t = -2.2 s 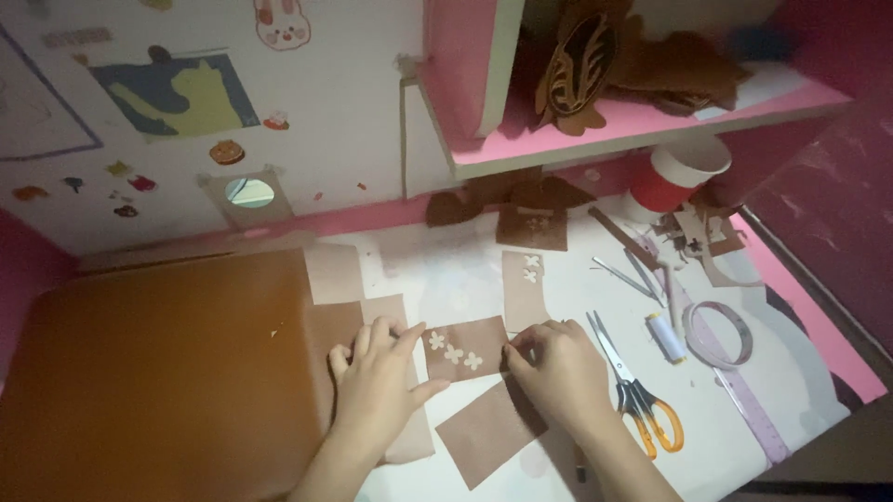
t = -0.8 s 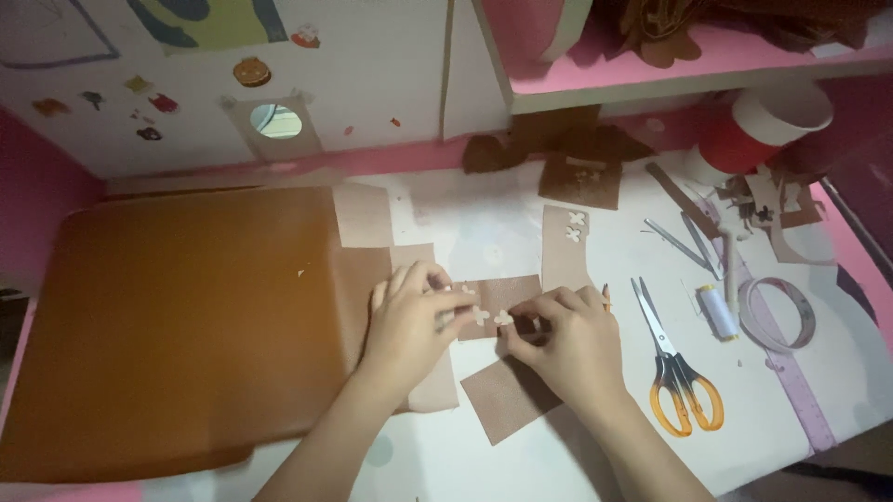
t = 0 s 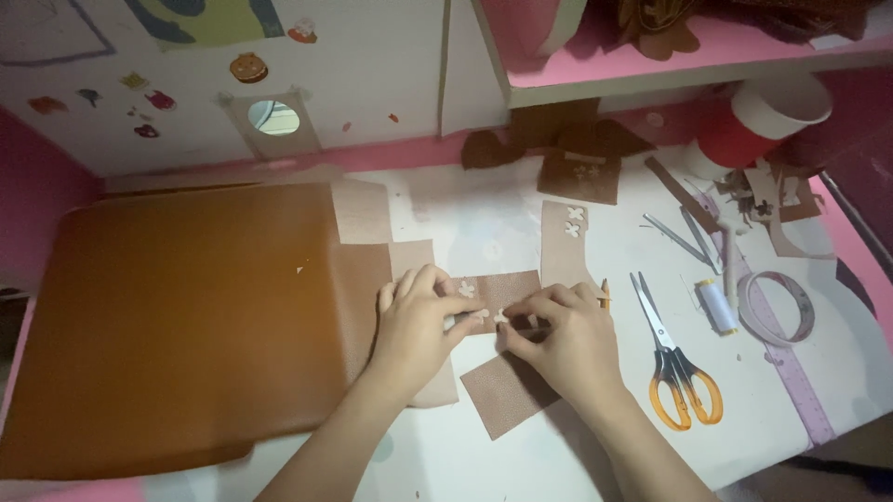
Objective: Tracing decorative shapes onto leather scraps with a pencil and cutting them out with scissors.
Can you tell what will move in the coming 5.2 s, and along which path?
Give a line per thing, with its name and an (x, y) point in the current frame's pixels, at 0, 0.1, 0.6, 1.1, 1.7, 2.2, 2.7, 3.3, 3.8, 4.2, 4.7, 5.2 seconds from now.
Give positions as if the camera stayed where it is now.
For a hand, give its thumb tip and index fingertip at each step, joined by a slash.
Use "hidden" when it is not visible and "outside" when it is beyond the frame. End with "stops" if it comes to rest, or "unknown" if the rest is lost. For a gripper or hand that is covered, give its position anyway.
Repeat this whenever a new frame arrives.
brown leather rectangle with pale backing: (498, 301) (498, 301) (498, 301) (498, 301) (498, 301) (498, 301) (498, 301) (499, 301) (500, 304) (519, 269) (544, 305) (544, 377)
orange pencil: (606, 294) (606, 294) (606, 294) (606, 294) (606, 294) (606, 294) (609, 369) (567, 302) (556, 286) (599, 339) (568, 384) (656, 366)
left hand: (477, 322)/(474, 314) (473, 310)/(471, 302) (482, 340)/(465, 276) (485, 336)/(466, 276) (487, 341)/(468, 281) (487, 342)/(460, 273) (483, 338)/(459, 277) (481, 340)/(464, 281) (477, 346)/(469, 279) (476, 296)/(476, 282) (509, 329)/(523, 314) (511, 351)/(535, 348)
right hand: (501, 327)/(514, 317) (511, 320)/(521, 310) (591, 330)/(593, 328) (601, 356)/(598, 355) (606, 356)/(605, 357) (663, 353)/(664, 349) (615, 371)/(599, 365) (554, 305)/(552, 304) (530, 284)/(541, 278) (579, 319)/(583, 340) (521, 376)/(539, 395) (598, 325)/(626, 355)

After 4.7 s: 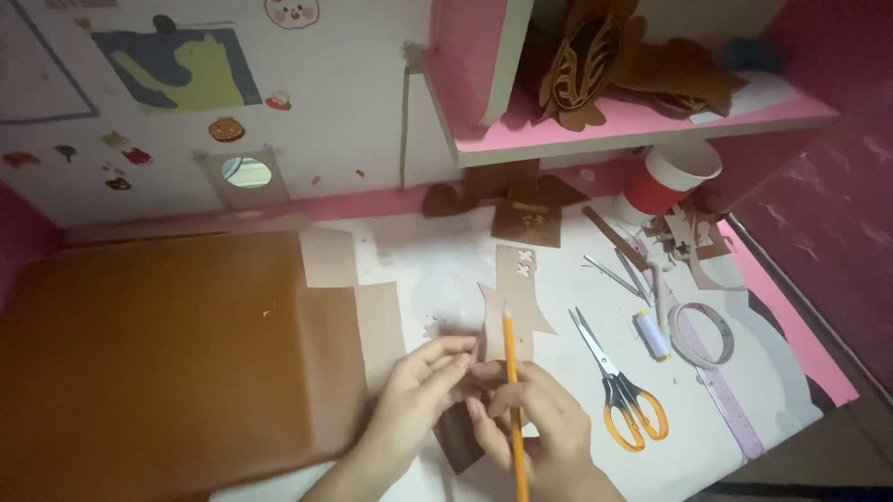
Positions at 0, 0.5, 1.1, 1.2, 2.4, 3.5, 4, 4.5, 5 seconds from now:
brown leather rectangle with pale backing: (500, 339) (504, 409) (496, 415) (492, 410) (486, 404) stops
orange pencil: (513, 397) (592, 383) (559, 402) (555, 400) (579, 409) (547, 388) (523, 390) (511, 393) (511, 395)
left hand: (468, 362)/(481, 348) (470, 381)/(492, 378) (467, 409)/(469, 385) (461, 408)/(465, 386) (473, 451)/(475, 433) (495, 447)/(504, 433) (484, 440)/(491, 436) stops
right hand: (477, 400)/(494, 416) (545, 353)/(571, 379) (526, 378)/(554, 400) (523, 381)/(550, 402) (520, 355)/(531, 363) (529, 362)/(535, 373) (502, 378)/(516, 409) (490, 386)/(504, 410) (489, 387)/(503, 412)

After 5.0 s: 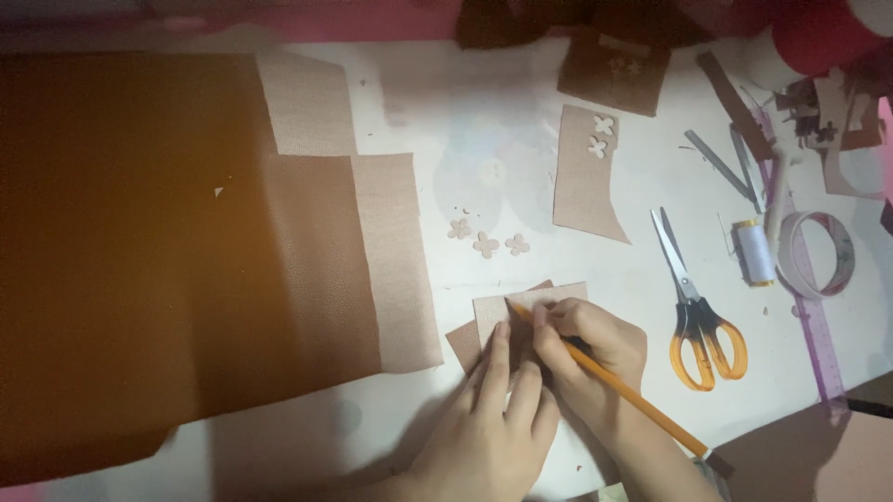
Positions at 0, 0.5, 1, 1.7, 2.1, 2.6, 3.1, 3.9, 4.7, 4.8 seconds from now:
orange pencil: (614, 385) (616, 382) (614, 384) (614, 383) (622, 391) (611, 384) (613, 391) (620, 398) (626, 405) (621, 405)
left hand: (530, 394)/(537, 378) (530, 393)/(534, 387) (536, 399)/(540, 363) (526, 403)/(528, 359) (526, 405)/(525, 359) (527, 404)/(528, 360) (526, 402)/(528, 361) (528, 396)/(526, 363) (536, 399)/(529, 355) (535, 400)/(533, 353)
right hand: (538, 316)/(553, 350) (541, 313)/(556, 348) (538, 314)/(550, 347) (540, 313)/(547, 347) (547, 326)/(565, 360) (538, 317)/(544, 344) (540, 323)/(550, 350) (545, 326)/(564, 361) (552, 327)/(560, 363) (557, 326)/(565, 361)

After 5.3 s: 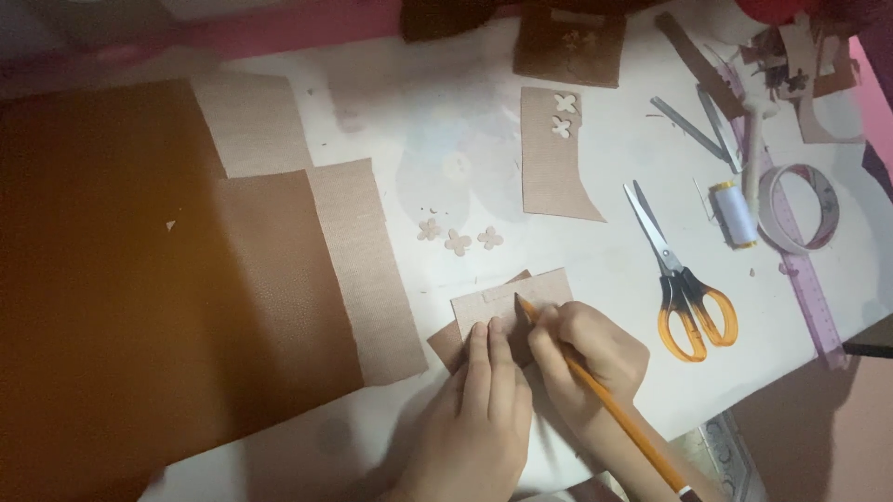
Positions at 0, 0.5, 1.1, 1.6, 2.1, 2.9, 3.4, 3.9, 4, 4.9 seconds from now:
brown leather rectangle with pale backing: (515, 318) (516, 318) (514, 320) (516, 319) (517, 320) (511, 314) (483, 345) (466, 339) (482, 292) (458, 323)
orange pencil: (604, 399) (622, 392) (635, 387) (648, 390) (653, 398) (689, 413) stops
orange and black scissors: (675, 271) (675, 271) (675, 271) (675, 271) (675, 271) (669, 262) (711, 299) (644, 271) (655, 271) (520, 409)
left hand: (512, 398)/(508, 356) (511, 394)/(513, 341) (519, 404)/(516, 353) (513, 400)/(513, 358) (518, 399)/(517, 355) (487, 337)/(464, 308) (452, 294)/(455, 284) (460, 308)/(451, 264) (470, 316)/(472, 288) (412, 317)/(354, 377)
right hand: (543, 317)/(561, 364) (569, 312)/(568, 346) (569, 298)/(578, 341) (573, 296)/(585, 341) (574, 301)/(590, 348) (661, 284)/(680, 269) (746, 356)/(752, 341) (523, 372)/(592, 364) (520, 336)/(598, 347) outside/(576, 500)

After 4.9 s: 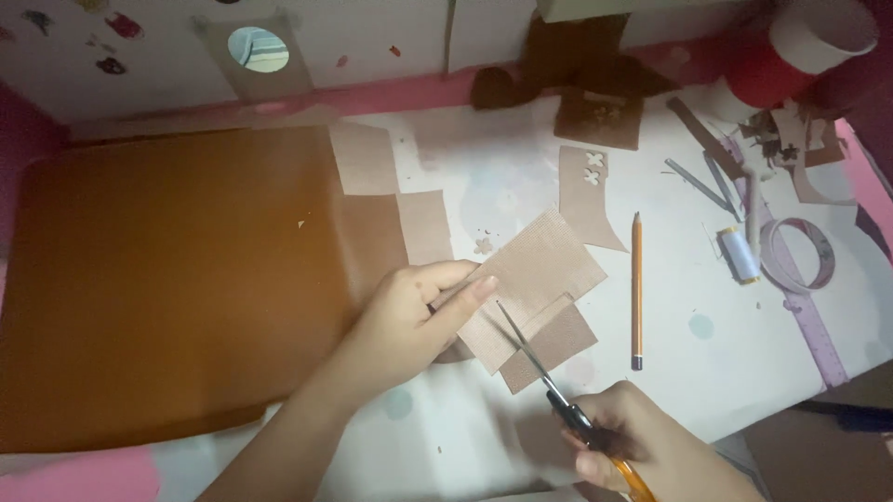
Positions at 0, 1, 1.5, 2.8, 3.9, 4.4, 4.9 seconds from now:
brown leather rectangle with pale backing: (522, 289) (522, 291) (522, 291) (509, 274) (490, 288) (505, 307) (504, 305)
orange and black scissors: (555, 393) (555, 395) (552, 393) (560, 367) (540, 376) (553, 378) (551, 375)
left hand: (489, 284)/(448, 321) (488, 286)/(450, 322) (488, 287)/(480, 320) (514, 315)/(511, 304) (496, 286)/(499, 274) (511, 306)/(512, 294) (511, 306)/(512, 294)
right hand: (578, 461)/(602, 459) (563, 452)/(604, 453) (569, 448)/(597, 458) (561, 418)/(567, 438) (539, 421)/(558, 449) (562, 423)/(569, 447) (560, 422)/(564, 445)

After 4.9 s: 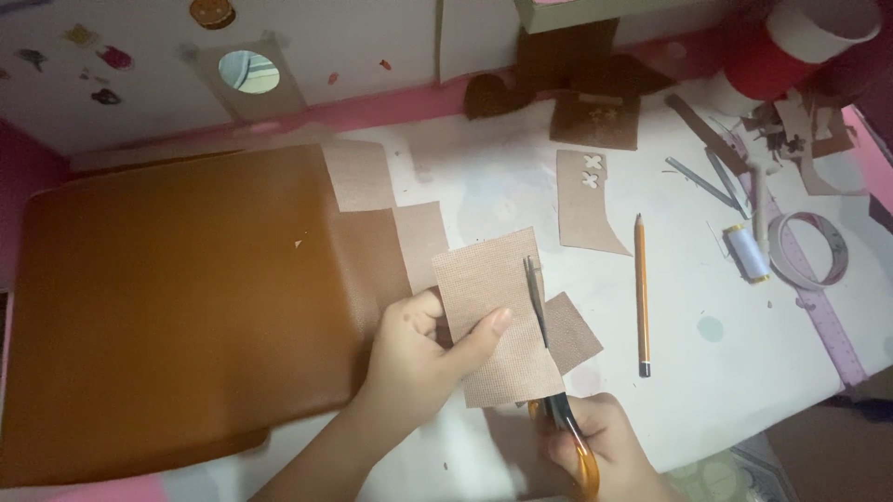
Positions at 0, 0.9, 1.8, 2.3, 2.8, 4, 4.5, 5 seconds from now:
brown leather rectangle with pale backing: (497, 318) (498, 342) (462, 338) (463, 394) (464, 391) (463, 387) (489, 363) (476, 341)
orange and black scissors: (551, 385) (548, 388) (604, 400) (599, 414) (594, 419) (602, 413) (684, 310) (637, 299)
left hand: (503, 319)/(506, 306) (502, 316)/(502, 325) (469, 316)/(477, 302) (500, 386)/(485, 346) (501, 381)/(488, 333) (499, 369)/(490, 326) (506, 345)/(494, 314) (493, 300)/(487, 314)
right hand: (560, 435)/(567, 457) (546, 427)/(560, 457) (637, 452)/(664, 461) (628, 472)/(674, 468) (624, 481)/(674, 478) (629, 465)/(678, 466) (555, 347)/(596, 350) (543, 335)/(600, 351)

